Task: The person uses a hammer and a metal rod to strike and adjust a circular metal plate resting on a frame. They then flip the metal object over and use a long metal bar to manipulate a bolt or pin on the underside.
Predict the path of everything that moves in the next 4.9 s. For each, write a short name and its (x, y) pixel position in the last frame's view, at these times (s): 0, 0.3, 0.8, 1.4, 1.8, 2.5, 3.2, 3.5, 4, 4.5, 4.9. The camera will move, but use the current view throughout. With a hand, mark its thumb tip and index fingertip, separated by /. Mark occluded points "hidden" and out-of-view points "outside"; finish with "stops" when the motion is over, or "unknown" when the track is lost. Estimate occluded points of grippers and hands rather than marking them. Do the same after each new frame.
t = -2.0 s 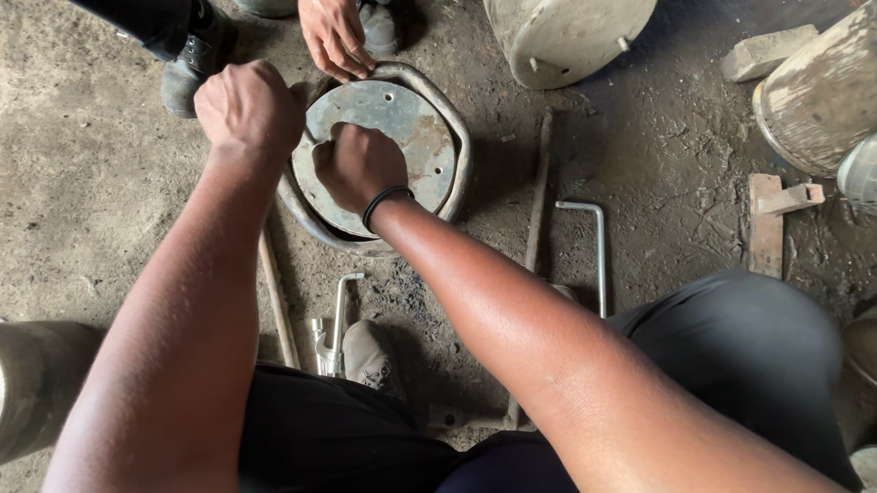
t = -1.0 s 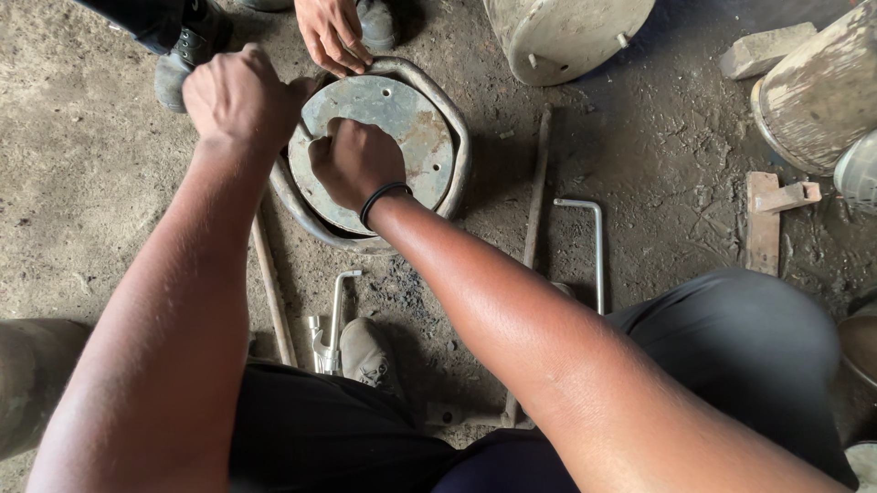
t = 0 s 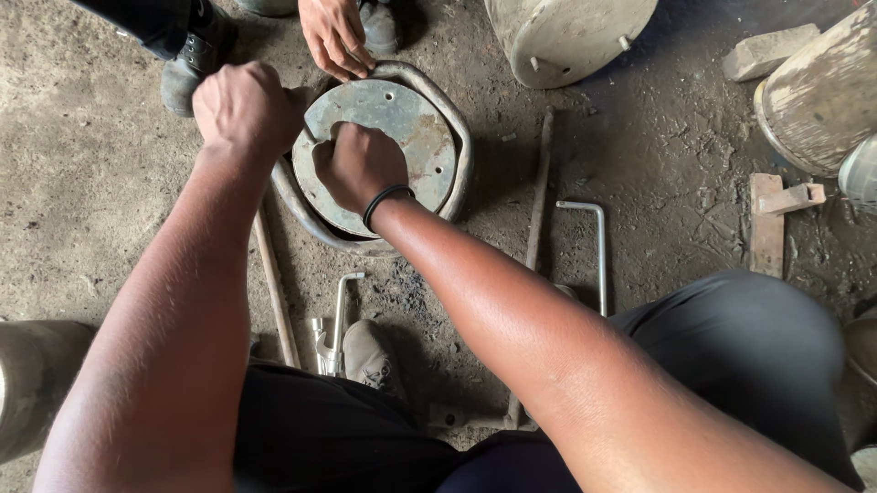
left hand: (298, 96)/(269, 120) (283, 100)/(287, 91) (302, 91)/(270, 90) (295, 93)/(267, 118) (302, 101)/(265, 120) (279, 90)/(277, 83) (312, 95)/(273, 95) (301, 89)/(281, 89) (294, 94)/(274, 100) (287, 92)/(274, 97) (300, 94)/(270, 123)

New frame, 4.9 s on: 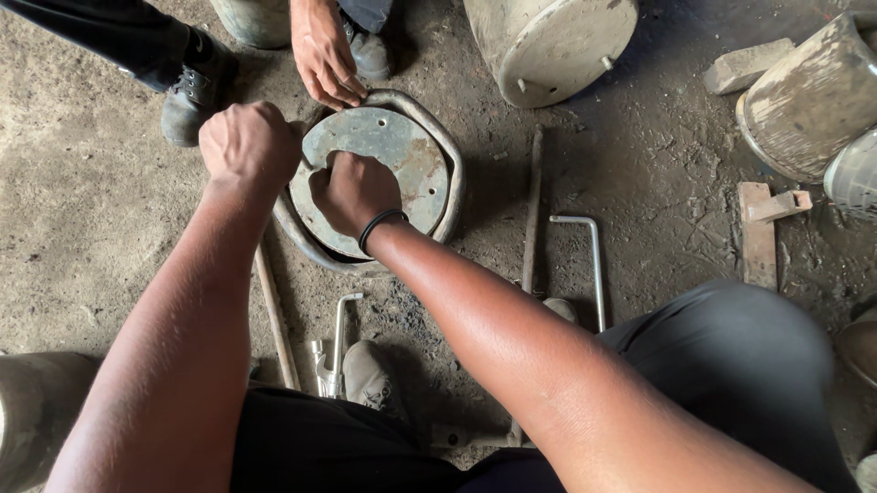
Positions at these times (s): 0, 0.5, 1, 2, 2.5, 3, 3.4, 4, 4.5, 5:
left hand: (297, 127)/(269, 154) (301, 130)/(268, 153) (298, 130)/(270, 147) (304, 129)/(276, 146) (280, 126)/(271, 154) (280, 126)/(277, 150) (295, 135)/(274, 159) (279, 119)/(278, 127) (285, 124)/(284, 124) (290, 124)/(275, 143)

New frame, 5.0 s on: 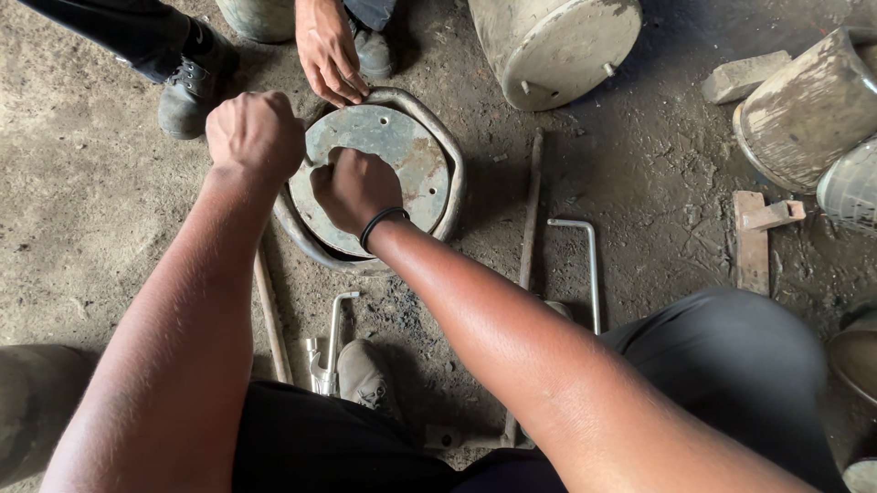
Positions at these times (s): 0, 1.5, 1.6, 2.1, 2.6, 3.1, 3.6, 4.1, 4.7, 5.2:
long hex-head steel bolt: hidden hidden hidden (333, 242) (338, 247) (339, 247) (336, 244) (337, 249) (335, 233) (341, 218)
left hand: (292, 118)/(276, 137) (274, 129)/(267, 149) (269, 115)/(263, 131) (296, 132)/(263, 156) (284, 136)/(272, 150) (294, 137)/(269, 139) (300, 214)/(300, 198) (349, 241)/(352, 242) (364, 227)/(357, 229) (350, 192)/(356, 201)
right hand: (319, 168)/(330, 177) (344, 224)/(356, 225) (344, 222)/(352, 226) (319, 228)/(359, 227) (343, 227)/(344, 221) (328, 232)/(353, 219) (330, 229)/(359, 227) (346, 239)/(350, 228) (345, 224)/(356, 222) (337, 185)/(370, 189)

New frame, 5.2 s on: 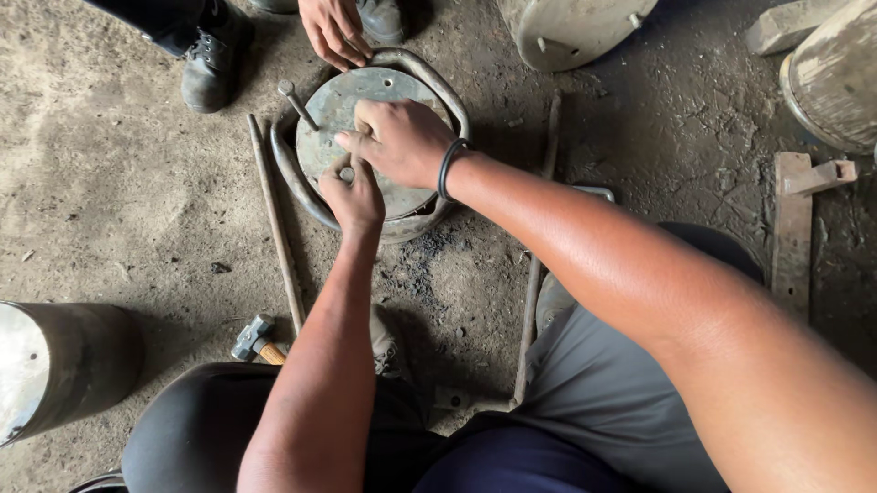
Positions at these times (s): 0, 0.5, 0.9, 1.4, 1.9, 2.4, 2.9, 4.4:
long hex-head steel bolt: (348, 171) (329, 167) (327, 162) (349, 165) (348, 170) (346, 176) hidden hidden
left hand: (359, 146)/(366, 157) (364, 154)/(361, 147) (367, 166)/(369, 157) (387, 174)/(374, 172) (371, 188)/(369, 190) (365, 184)/(366, 194) (373, 187)/(369, 189) (383, 168)/(378, 166)
right hand: (342, 137)/(374, 142) (306, 173)/(320, 178) (302, 143)/(317, 166) (326, 160)/(345, 160) (358, 172)/(369, 165) (352, 165)/(375, 164) (345, 166)/(374, 173) (351, 166)/(367, 166)

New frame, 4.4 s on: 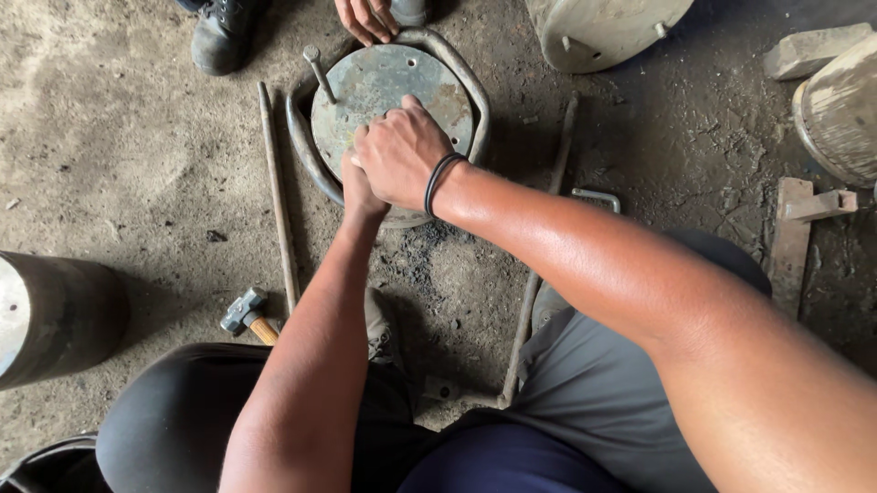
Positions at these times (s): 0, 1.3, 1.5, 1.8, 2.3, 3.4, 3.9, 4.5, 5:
left hand: (398, 154)/(393, 151) (378, 168)/(374, 177) (382, 176)/(380, 184) (374, 165)/(372, 162) (372, 166)/(369, 177) (378, 165)/(378, 175) (381, 162)/(381, 171) (381, 164)/(368, 159) (377, 156)/(378, 167)
right hand: (367, 150)/(383, 151) (369, 157)/(382, 142) (361, 152)/(382, 147) (355, 152)/(390, 150) (364, 150)/(392, 161) (368, 143)/(392, 138) (372, 147)/(398, 139) (362, 147)/(394, 146) (371, 134)/(399, 148)

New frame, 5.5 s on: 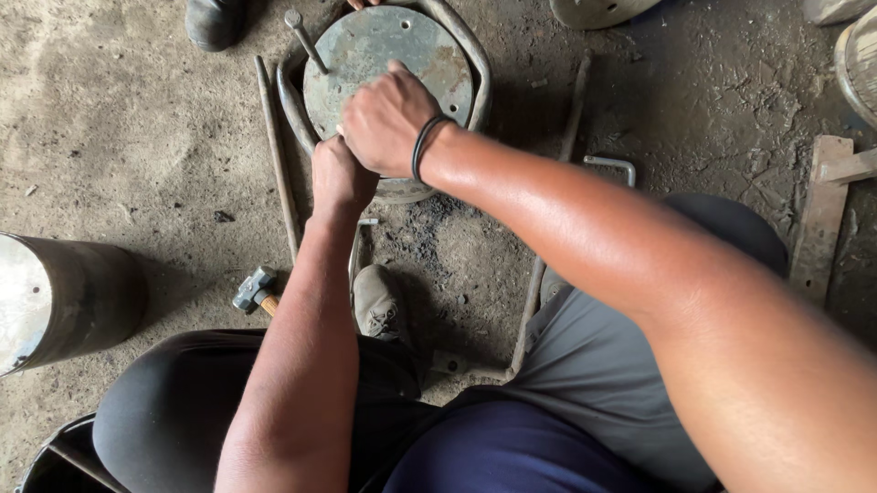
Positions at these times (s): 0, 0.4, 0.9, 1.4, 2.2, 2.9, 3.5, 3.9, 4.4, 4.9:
left hand: (368, 144)/(364, 153) (361, 143)/(360, 157) (363, 146)/(364, 160) (362, 144)/(364, 150) (365, 143)/(361, 153) (368, 118)/(375, 121) (377, 118)/(380, 130) (378, 121)/(372, 123) (371, 120)/(380, 126) (384, 138)/(387, 140)
right hand: (371, 111)/(386, 137) (356, 124)/(379, 118) (371, 118)/(391, 125) (357, 123)/(380, 119) (352, 125)/(368, 115) (349, 128)/(369, 115) (340, 122)/(362, 121) (339, 150)/(366, 122) (351, 120)/(366, 123) (300, 113)/(337, 139)

